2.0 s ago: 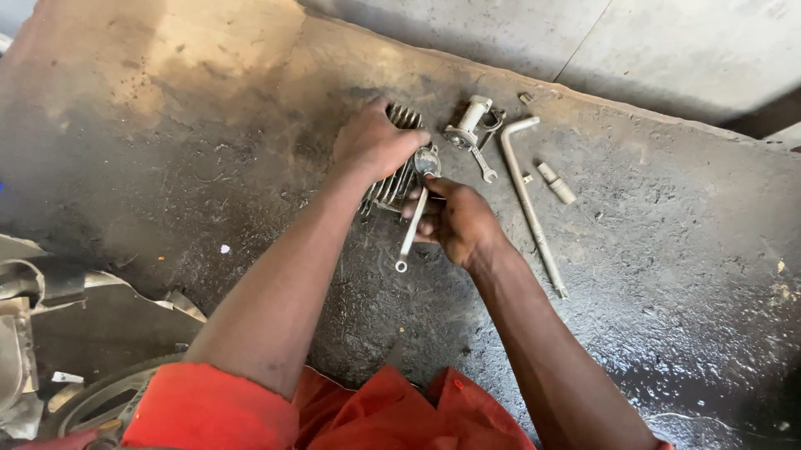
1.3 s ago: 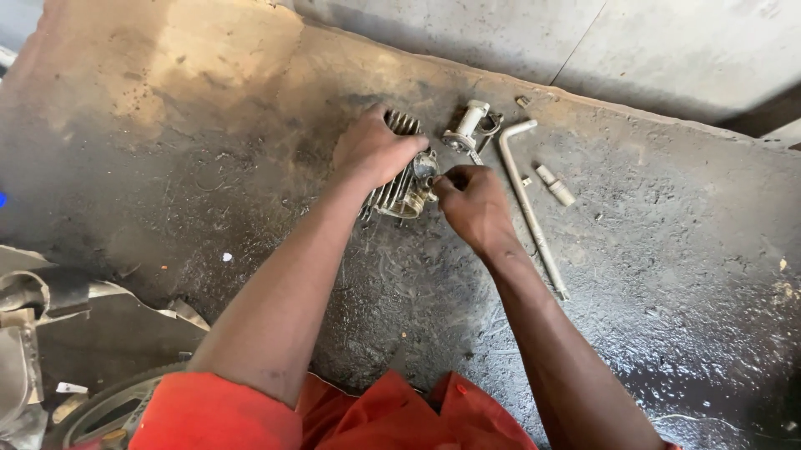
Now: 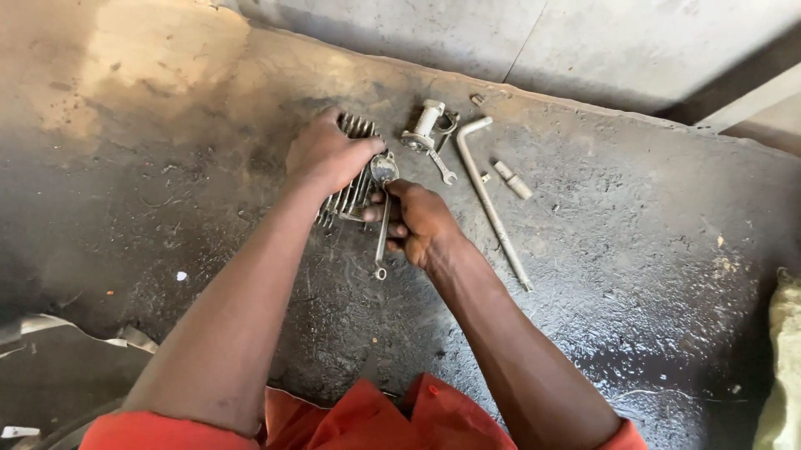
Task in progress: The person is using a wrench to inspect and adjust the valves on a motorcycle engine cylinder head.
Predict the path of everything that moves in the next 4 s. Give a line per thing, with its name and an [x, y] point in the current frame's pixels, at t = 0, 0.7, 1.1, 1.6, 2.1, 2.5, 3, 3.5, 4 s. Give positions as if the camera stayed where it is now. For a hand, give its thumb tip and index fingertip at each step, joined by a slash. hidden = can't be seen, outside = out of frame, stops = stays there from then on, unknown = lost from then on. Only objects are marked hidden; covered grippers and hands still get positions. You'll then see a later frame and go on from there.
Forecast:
silver ring wrench: [383, 230] [395, 230] [369, 216] [404, 228] [376, 224] [402, 227] [383, 225] [388, 233] [408, 227]

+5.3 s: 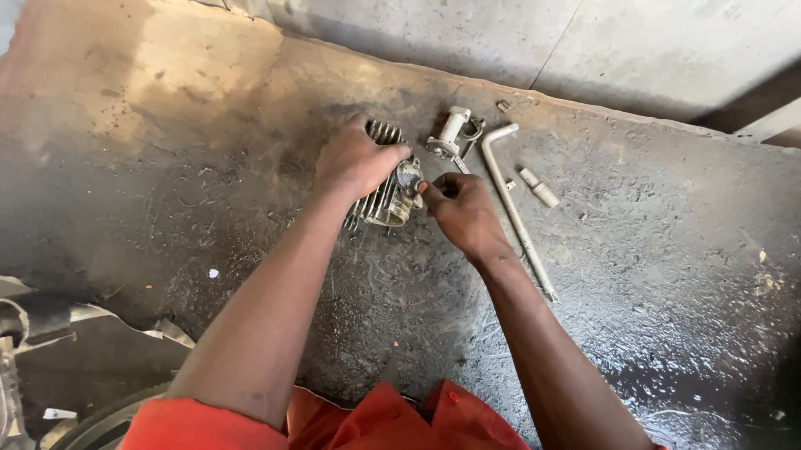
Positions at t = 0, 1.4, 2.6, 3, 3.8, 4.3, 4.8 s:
silver ring wrench: hidden [398, 223] [425, 233] [406, 228] [396, 223] stops
right hand: [422, 190]/[421, 205] [413, 191]/[397, 200] [414, 191]/[410, 212] [417, 190]/[410, 200] [416, 190]/[408, 198] [412, 193]/[417, 210] [415, 190]/[402, 199]

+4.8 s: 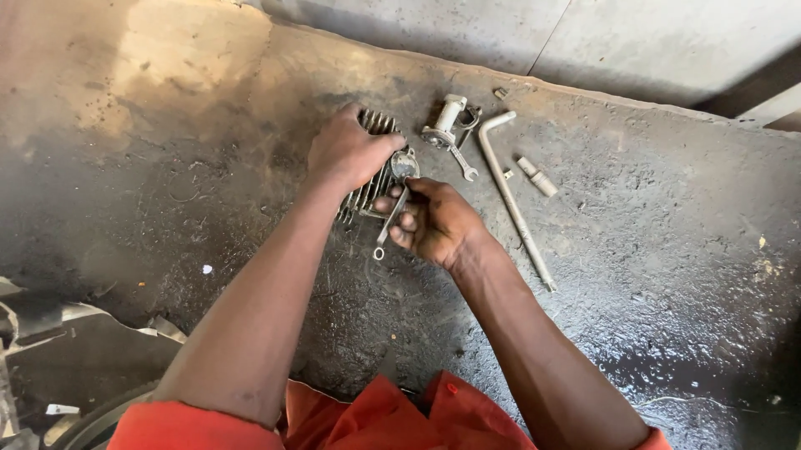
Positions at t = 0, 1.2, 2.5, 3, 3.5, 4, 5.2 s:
silver ring wrench: [393, 219] [392, 218] [422, 225] [399, 223] [406, 231] [398, 223] [418, 230]
right hand: [410, 182]/[396, 192] [410, 182]/[396, 189] [418, 185]/[411, 205] [412, 180]/[399, 193] [411, 182]/[400, 199] [409, 181]/[400, 193] [405, 180]/[399, 202]

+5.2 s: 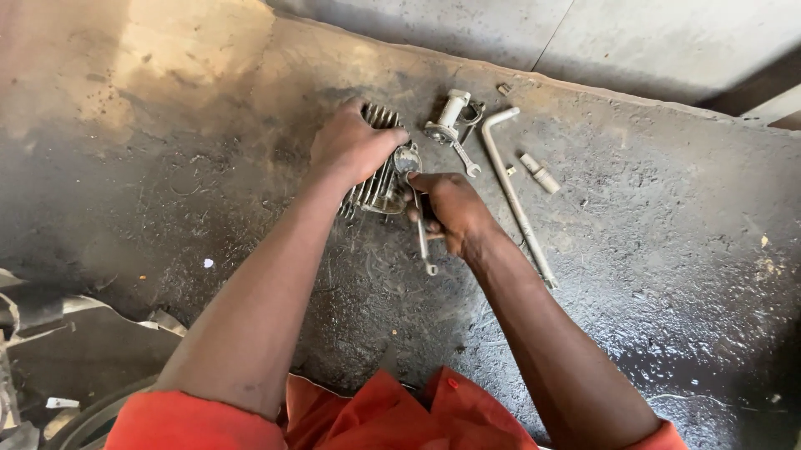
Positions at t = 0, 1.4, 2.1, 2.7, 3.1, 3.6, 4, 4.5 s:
silver ring wrench: [421, 225] [427, 222] [413, 218] [402, 215] [404, 217] [407, 219] [427, 219] [450, 219]
right hand: [408, 175]/[402, 197] [416, 184]/[407, 204] [410, 182]/[413, 183] [412, 175]/[398, 190] [421, 189]/[422, 201] [411, 173]/[404, 192] [409, 178]/[410, 197] [431, 151]/[423, 202]

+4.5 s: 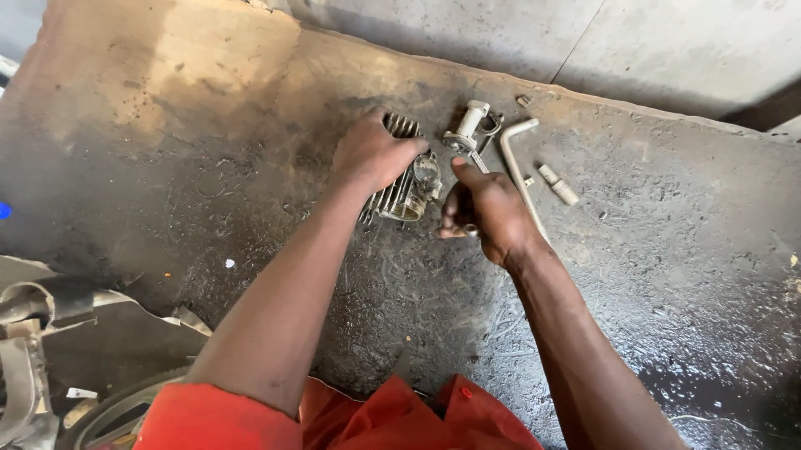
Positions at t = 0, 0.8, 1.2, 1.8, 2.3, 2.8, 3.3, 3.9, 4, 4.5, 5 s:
silver ring wrench: [468, 228] [464, 223] [462, 222] [442, 234] [432, 229] [441, 228] [444, 220] [456, 209] [454, 209] [430, 231] [446, 217]
left hand: [435, 147]/[403, 131] [433, 145]/[401, 132] [427, 146]/[397, 134] [429, 145]/[396, 134] [431, 146]/[399, 133] [433, 145]/[391, 120] [430, 138]/[384, 113] [430, 145]/[386, 116] [426, 146]/[389, 118] [433, 149]/[397, 125] [429, 149]/[400, 125]
right hand: [452, 160]/[442, 210] [441, 178]/[461, 176] [455, 191]/[453, 195] [433, 200]/[425, 199] [432, 182]/[424, 193] [432, 180]/[421, 201] [422, 182]/[413, 207] [425, 191]/[429, 204] [429, 197]/[434, 207] [429, 186]/[419, 197] [420, 183]/[425, 199]

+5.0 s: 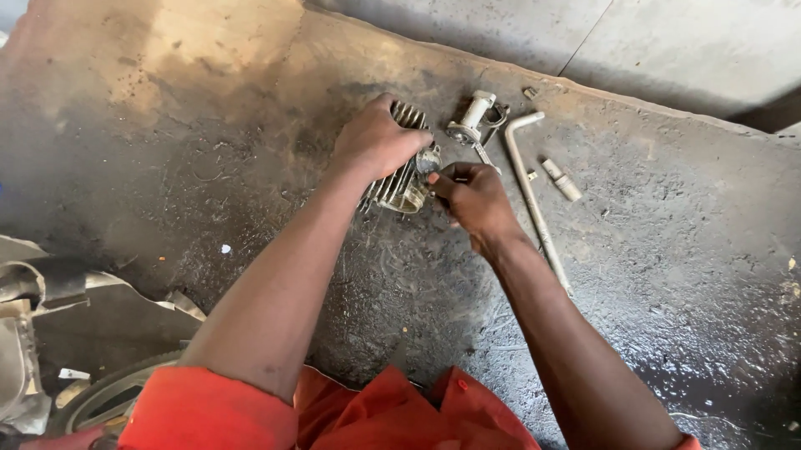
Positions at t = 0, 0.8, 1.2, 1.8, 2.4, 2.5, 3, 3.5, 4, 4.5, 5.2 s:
silver ring wrench: [451, 210] [429, 221] [437, 223] [449, 225] [460, 185] [452, 204] [453, 227] [412, 221] [453, 185] [409, 211] [427, 216]
left hand: [436, 140]/[406, 115] [436, 141]/[405, 119] [438, 144]/[409, 121] [434, 169]/[388, 100] [431, 162]/[393, 102] [433, 161]/[394, 100] [430, 164]/[398, 100] [434, 165]/[402, 101] [434, 163]/[399, 101] [436, 158]/[391, 98] [427, 166]/[393, 95]
right hand: [425, 175]/[430, 191] [431, 175]/[422, 189] [431, 183]/[429, 191] [432, 179]/[423, 194] [432, 183]/[430, 183] [433, 180]/[429, 191] [420, 183]/[420, 201] [425, 181]/[413, 192] [428, 180]/[433, 196] [427, 177]/[416, 185] [430, 176]/[415, 185]

